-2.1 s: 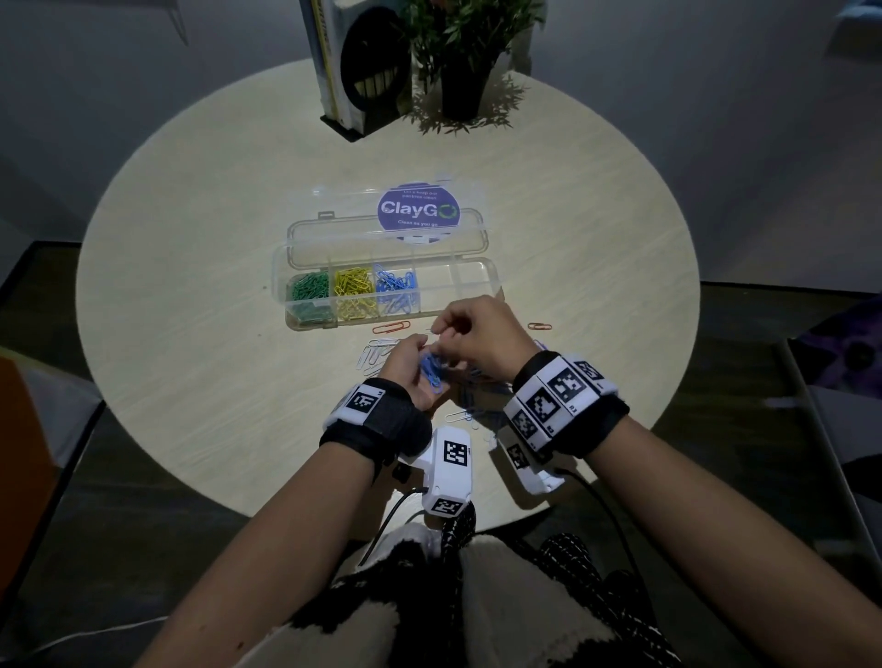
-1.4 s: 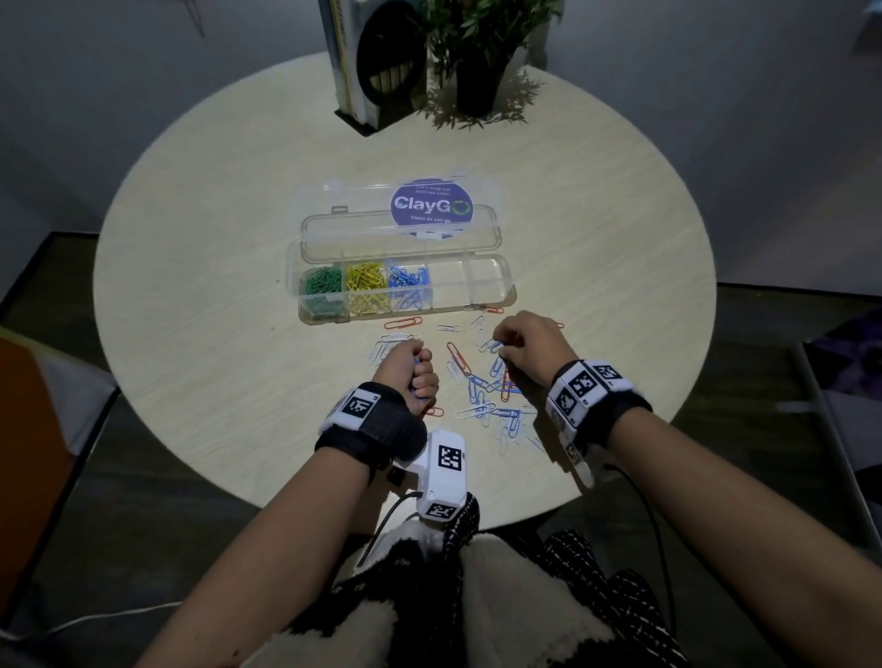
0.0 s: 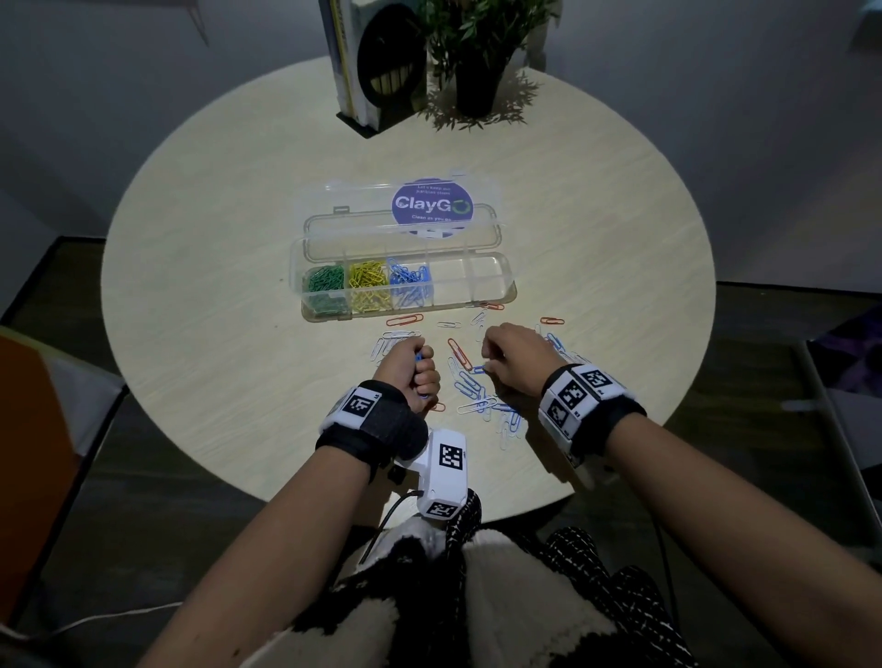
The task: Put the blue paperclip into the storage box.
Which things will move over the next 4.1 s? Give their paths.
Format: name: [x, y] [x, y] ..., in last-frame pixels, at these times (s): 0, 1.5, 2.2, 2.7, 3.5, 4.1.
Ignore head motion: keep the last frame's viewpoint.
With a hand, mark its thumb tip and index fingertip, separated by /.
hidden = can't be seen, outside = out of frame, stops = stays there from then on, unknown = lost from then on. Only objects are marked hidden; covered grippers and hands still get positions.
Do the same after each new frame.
bunch of blue paperclips: hidden hidden hidden hidden [495, 353] [487, 338]
left hand: [424, 343]/[421, 354] [402, 332]/[424, 335] [401, 197]/[408, 225] [433, 217]/[443, 237] [481, 358]/[486, 351] [472, 325]/[482, 335]
right hand: [490, 365]/[489, 360] [416, 339]/[421, 340] [457, 268]/[465, 275] [521, 250]/[515, 247] [545, 350]/[545, 350] [543, 341]/[551, 341]

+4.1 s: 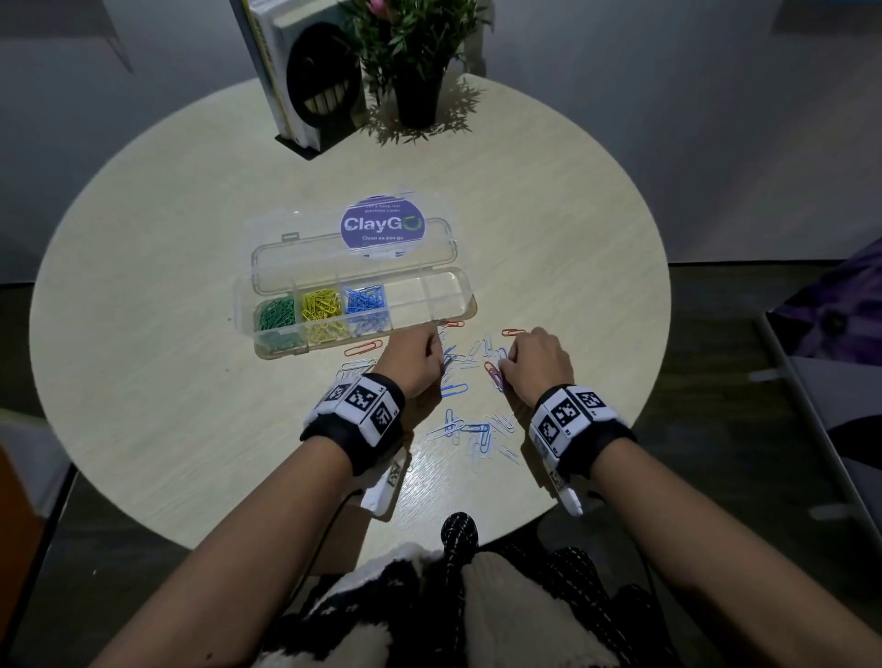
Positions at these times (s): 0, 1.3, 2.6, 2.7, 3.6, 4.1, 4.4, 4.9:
bunch of blue paperclips: [448, 359] [377, 387] [382, 404] [378, 406] [386, 404] [399, 398] [396, 397] [407, 397]
left hand: [432, 347]/[442, 358] [383, 364]/[383, 367] [386, 381]/[384, 390] [383, 380]/[381, 390] [385, 381]/[399, 386] [402, 374]/[404, 383] [398, 373]/[402, 380] [410, 375]/[414, 381]
right hand: [506, 355]/[515, 353] [463, 359]/[461, 369] [453, 397]/[448, 398] [452, 410]/[449, 407] [458, 369]/[457, 373] [508, 345]/[504, 348] [505, 347]/[498, 354] [506, 370]/[511, 371]

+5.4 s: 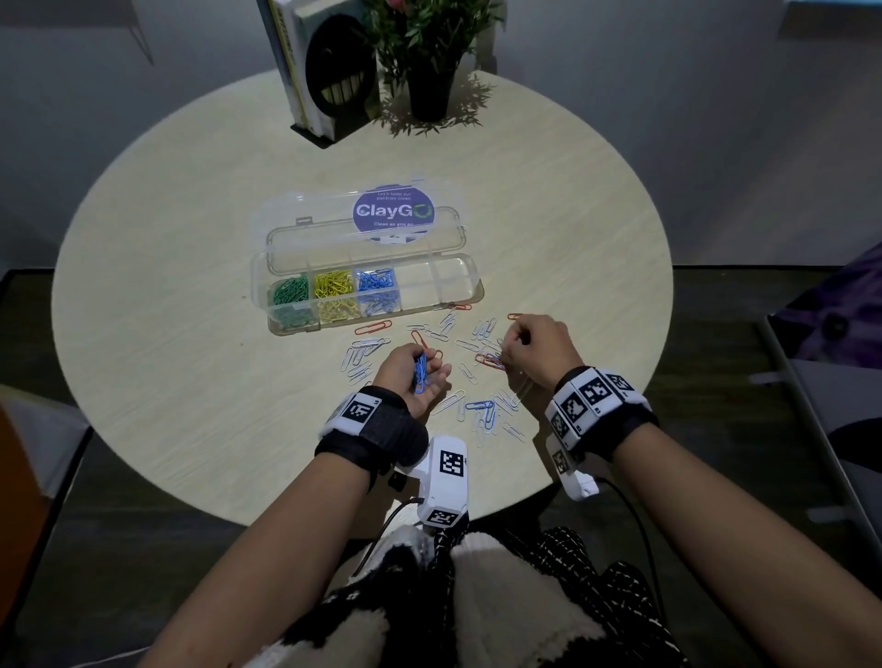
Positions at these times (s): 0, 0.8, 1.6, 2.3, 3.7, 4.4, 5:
bunch of blue paperclips: [420, 370] [421, 371] [421, 377] [416, 380] [429, 385] [453, 369] [454, 371]
left hand: [422, 350]/[434, 355] [427, 353]/[428, 358] [426, 358]/[429, 361] [419, 361]/[428, 364] [430, 363]/[441, 370] [452, 342]/[472, 352] [455, 345]/[476, 356]
right hand: [516, 342]/[506, 351] [488, 357]/[494, 360] [508, 349]/[507, 356] [479, 381]/[480, 387] [481, 372]/[483, 381] [484, 347]/[483, 350] [526, 365]/[530, 371]

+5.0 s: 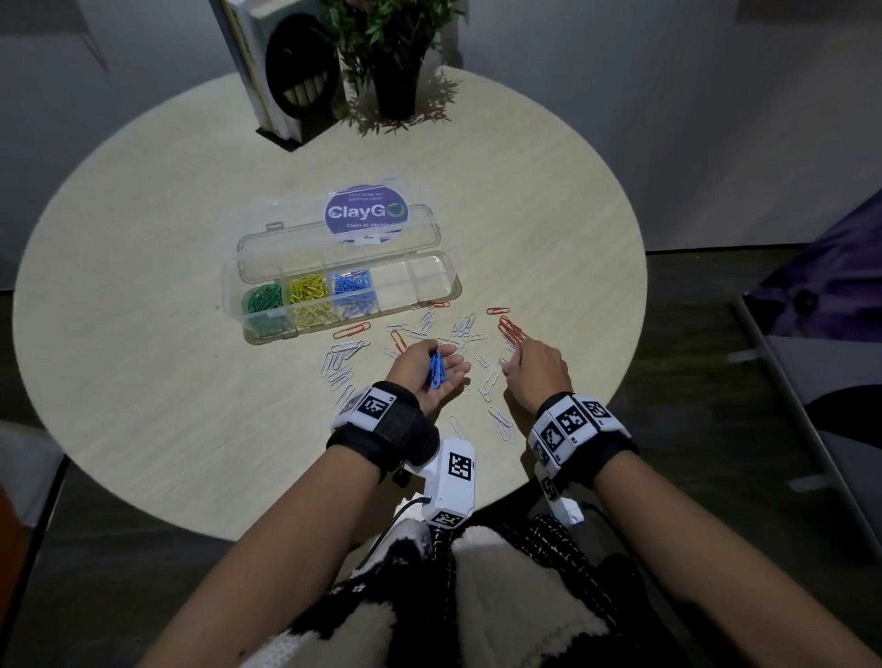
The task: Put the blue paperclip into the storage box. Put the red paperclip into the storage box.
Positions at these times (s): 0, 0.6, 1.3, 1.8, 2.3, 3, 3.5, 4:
bunch of blue paperclips: [436, 369] [366, 325] hidden hidden hidden hidden hidden hidden
left hand: [435, 342]/[456, 353] [365, 302]/[368, 312] [358, 235]/[365, 262] [359, 327]/[359, 325] [352, 341]/[345, 313] [355, 317]/[363, 330] [360, 349]/[367, 352] [289, 361]/[286, 378]
right hand: [506, 358]/[511, 364] [393, 280]/[396, 289] [398, 273]/[399, 275] [401, 337]/[408, 335] [453, 317]/[444, 312] [438, 344]/[440, 345] [368, 351]/[366, 341] [376, 408]/[379, 401]

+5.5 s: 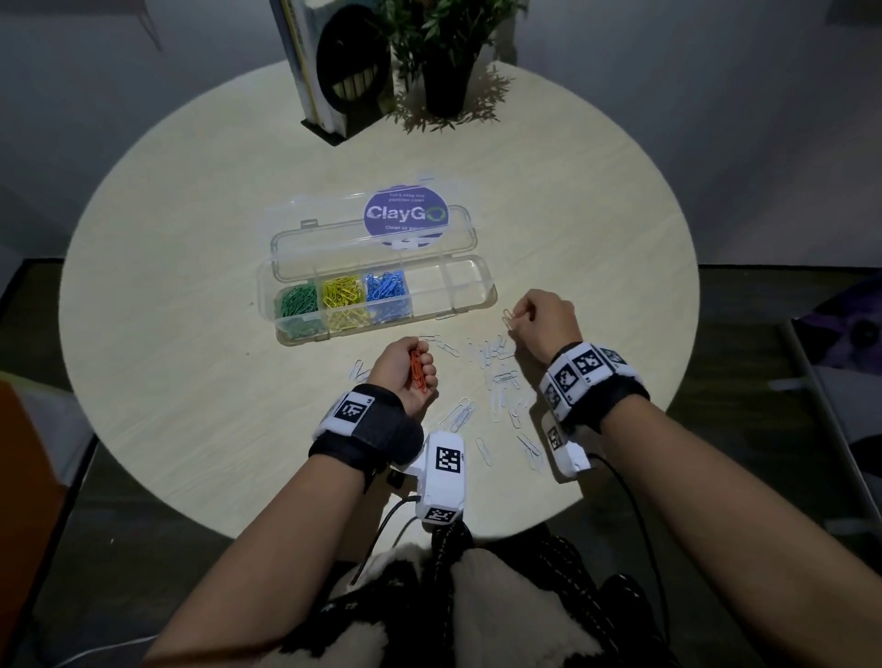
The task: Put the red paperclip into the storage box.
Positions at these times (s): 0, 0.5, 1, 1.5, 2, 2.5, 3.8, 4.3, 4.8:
bunch of red paperclips: [416, 368] [426, 373] [451, 373] [440, 373] [437, 372] hidden [431, 289] stops
left hand: [420, 343]/[423, 348] [425, 346]/[434, 352] [440, 347]/[467, 351] [440, 350]/[449, 359] [428, 346]/[457, 350] [396, 250]/[412, 290] [424, 318]/[427, 330] [419, 343]/[420, 325] [394, 327]/[414, 332]
right hand: [519, 317]/[515, 318] [535, 333]/[540, 339] [474, 348]/[469, 347] [573, 358]/[582, 364] [466, 346]/[466, 347] [468, 264]/[464, 269] [464, 330]/[457, 326] [472, 333]/[470, 338] [455, 346]/[453, 349]

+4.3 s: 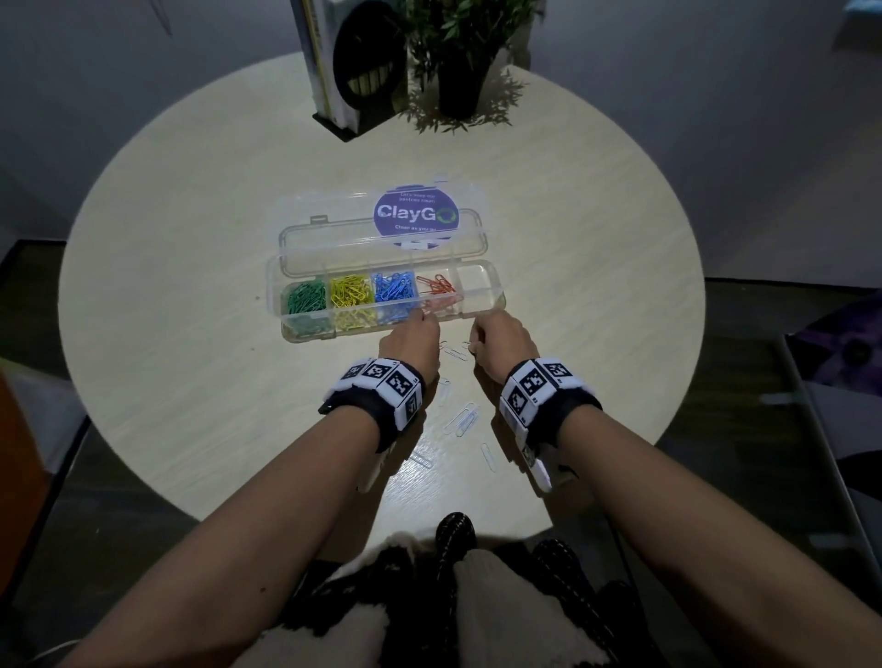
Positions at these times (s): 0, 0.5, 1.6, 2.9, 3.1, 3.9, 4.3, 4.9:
bunch of white paperclips: hidden [404, 332] [314, 396] [324, 399] [309, 408] [314, 417] [324, 407] [321, 414]
left hand: [425, 345]/[426, 327] [402, 328]/[422, 334] [319, 374]/[315, 385] [308, 378]/[319, 384] [305, 376]/[300, 395] [311, 383]/[311, 395] [311, 377]/[331, 379] [320, 381]/[309, 406]
right hand: [479, 337]/[476, 342] [461, 350]/[458, 352] [392, 357]/[387, 351] [336, 350]/[338, 352] [357, 366]/[352, 366] [372, 386]/[374, 379] [347, 370]/[344, 369] [385, 405]/[381, 408]

